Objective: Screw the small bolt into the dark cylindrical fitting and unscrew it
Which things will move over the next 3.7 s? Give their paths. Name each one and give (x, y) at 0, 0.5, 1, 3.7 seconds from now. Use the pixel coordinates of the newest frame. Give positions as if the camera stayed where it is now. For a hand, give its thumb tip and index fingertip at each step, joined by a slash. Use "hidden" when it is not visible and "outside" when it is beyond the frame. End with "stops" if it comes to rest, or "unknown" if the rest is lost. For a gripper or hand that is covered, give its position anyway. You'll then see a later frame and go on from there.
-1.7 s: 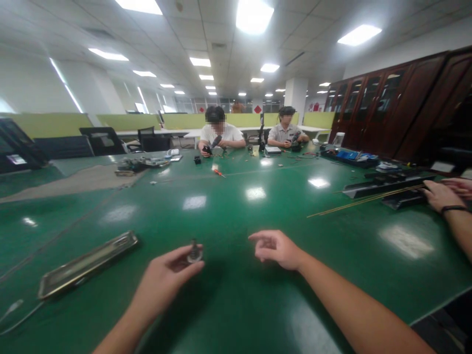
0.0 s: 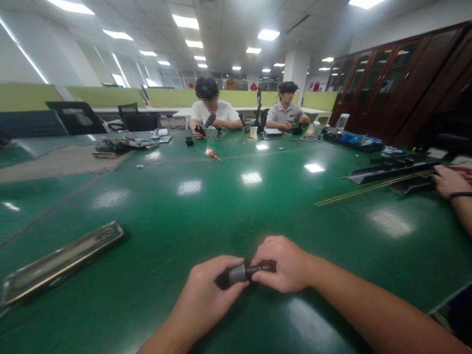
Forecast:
dark cylindrical fitting: (239, 274) (237, 272) (234, 270) outside
small metal bolt: (253, 269) (254, 268) (257, 264) (250, 287)
left hand: (243, 281)/(245, 266) (241, 278)/(243, 263) (237, 274)/(239, 260) (225, 294)/(239, 270)
right hand: (254, 279)/(252, 274) (256, 277)/(254, 273) (256, 273)/(256, 269) (252, 301)/(245, 294)

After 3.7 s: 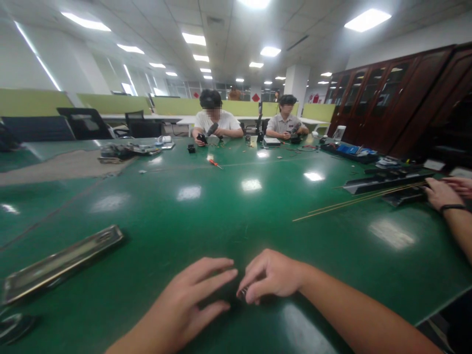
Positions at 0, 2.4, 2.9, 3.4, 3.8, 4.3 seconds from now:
dark cylindrical fitting: (13, 327) hidden (242, 282) stops
right hand: (244, 306)/(238, 300) (247, 301)/(238, 284) (259, 249)/(252, 256) (253, 267)/(249, 271) (248, 282)/(248, 288) (249, 284)/(248, 286)

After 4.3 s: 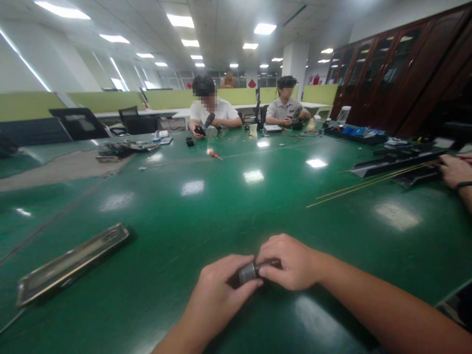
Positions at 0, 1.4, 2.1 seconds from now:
left hand: (258, 281)/(257, 263) (254, 277)/(253, 259) (248, 273)/(247, 256)
right hand: (260, 273)/(259, 275) (261, 273)/(260, 271) (258, 269)/(255, 265)

